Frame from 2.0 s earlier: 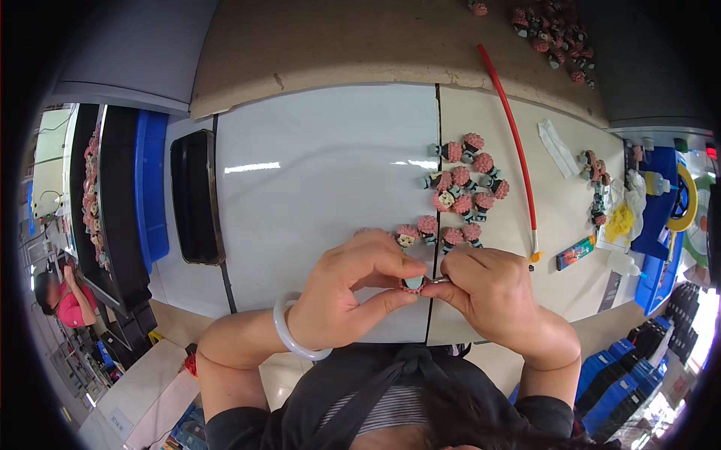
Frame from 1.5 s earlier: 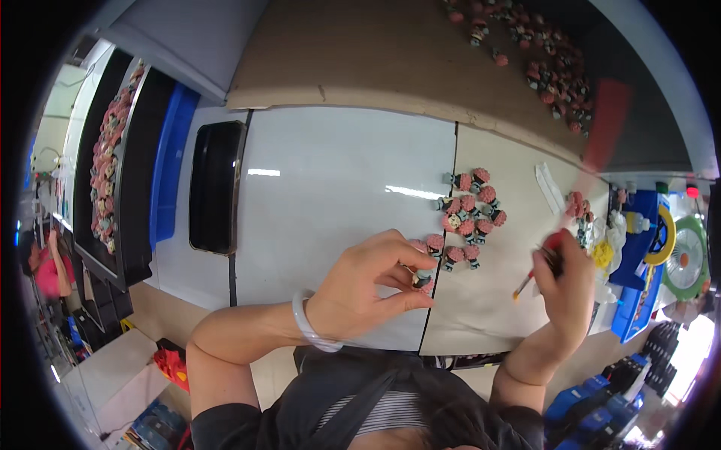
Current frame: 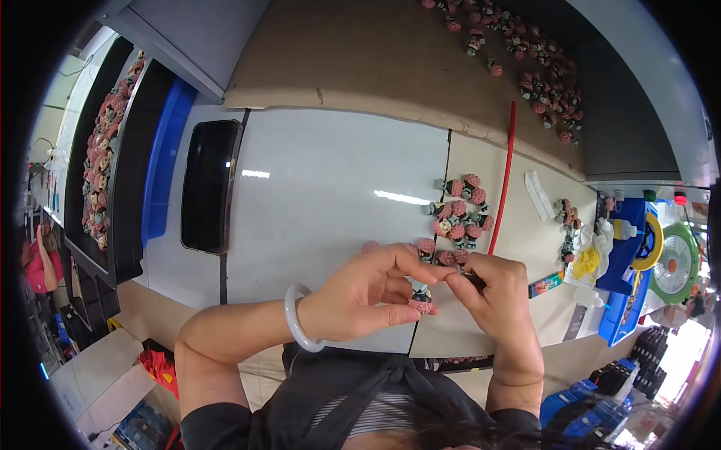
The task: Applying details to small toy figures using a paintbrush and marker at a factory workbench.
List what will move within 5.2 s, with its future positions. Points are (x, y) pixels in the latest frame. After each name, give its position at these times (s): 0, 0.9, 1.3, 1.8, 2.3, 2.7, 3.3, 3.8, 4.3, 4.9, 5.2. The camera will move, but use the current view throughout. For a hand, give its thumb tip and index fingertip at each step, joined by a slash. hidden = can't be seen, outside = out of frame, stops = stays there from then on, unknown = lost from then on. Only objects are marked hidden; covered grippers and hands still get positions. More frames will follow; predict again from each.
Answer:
long red paintbrush: (506, 183) (506, 183) (506, 183) (506, 183) (506, 183) (506, 183) (506, 183) (506, 183) (517, 197) (568, 318) (584, 210)
pink-haired toy figure: (421, 298) (418, 292) (418, 294) (354, 253) hidden hidden hidden hidden hidden hidden hidden
pink-haired toy figure: (439, 209) (439, 209) (439, 209) (439, 209) (439, 209) (429, 211) (426, 292) (422, 287) (411, 275) (419, 285) (418, 270)
small dark metal hand tool: (473, 279) (438, 293) (437, 295) (488, 288) (512, 260) (499, 260) (474, 292) (478, 284) (513, 234) (534, 321) (553, 249)
left hand: (410, 316)/(426, 280) (413, 309)/(427, 279) (412, 308)/(425, 281) (347, 264)/(359, 222) (300, 180)/(308, 155) (415, 214)/(441, 203) (413, 316)/(432, 283) (416, 316)/(431, 272) (410, 299)/(422, 262) (419, 307)/(419, 271) (412, 299)/(416, 256)
right hand: (447, 279)/(470, 278) (425, 302)/(450, 292) (425, 303)/(449, 291) (454, 294)/(476, 280) (493, 250)/(500, 251) (481, 251)/(489, 248) (436, 292)/(437, 278) (477, 280)/(467, 262) (513, 240)/(516, 233) (501, 286)/(503, 287) (548, 246)/(551, 242)

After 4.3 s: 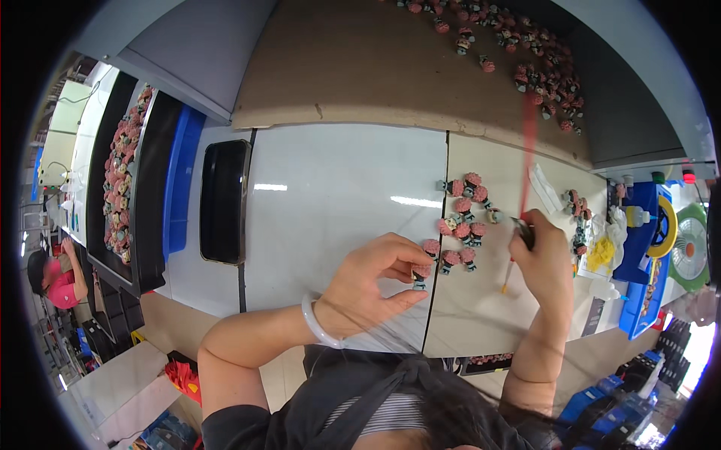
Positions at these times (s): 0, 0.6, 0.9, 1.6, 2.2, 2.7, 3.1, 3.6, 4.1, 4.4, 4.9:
long red paintbrush: (525, 193) (574, 315) (592, 202) (508, 181) stops
pink-haired toy figure: (420, 276) (428, 285) (425, 270) (427, 291) (433, 297) stops
small dark metal hand tool: (524, 232) (542, 319) (564, 244) (464, 294) (462, 297) (451, 298) (450, 300) (449, 299) (454, 299) (450, 300) (447, 301)
left hand: (421, 299)/(430, 263) (430, 307)/(427, 271) (421, 299)/(423, 257) (425, 305)/(431, 283) (430, 319)/(442, 279) (431, 322)/(444, 280) (428, 320)/(443, 280) (427, 322)/(444, 283) stops
right hand: (524, 238)/(527, 231) (508, 284)/(510, 284) (558, 241)/(561, 238) (437, 303)/(455, 287) (438, 308)/(463, 293) (433, 310)/(459, 295) stops

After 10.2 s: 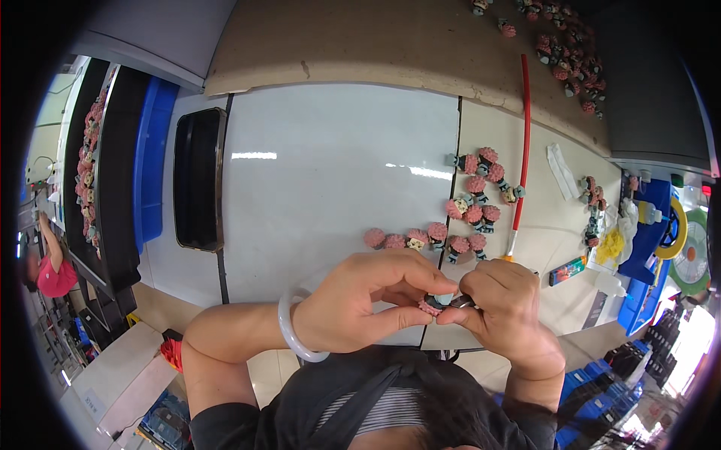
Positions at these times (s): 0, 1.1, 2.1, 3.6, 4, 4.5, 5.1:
small dark metal hand tool: (462, 301) (456, 299) (448, 300) (450, 297) (448, 297) (446, 301) (448, 304)
right hand: (429, 324)/(475, 297) (432, 316)/(466, 293) (432, 312)/(460, 294) (431, 305)/(460, 291) (431, 302)/(461, 290) (427, 315)/(461, 295) (428, 315)/(459, 296)

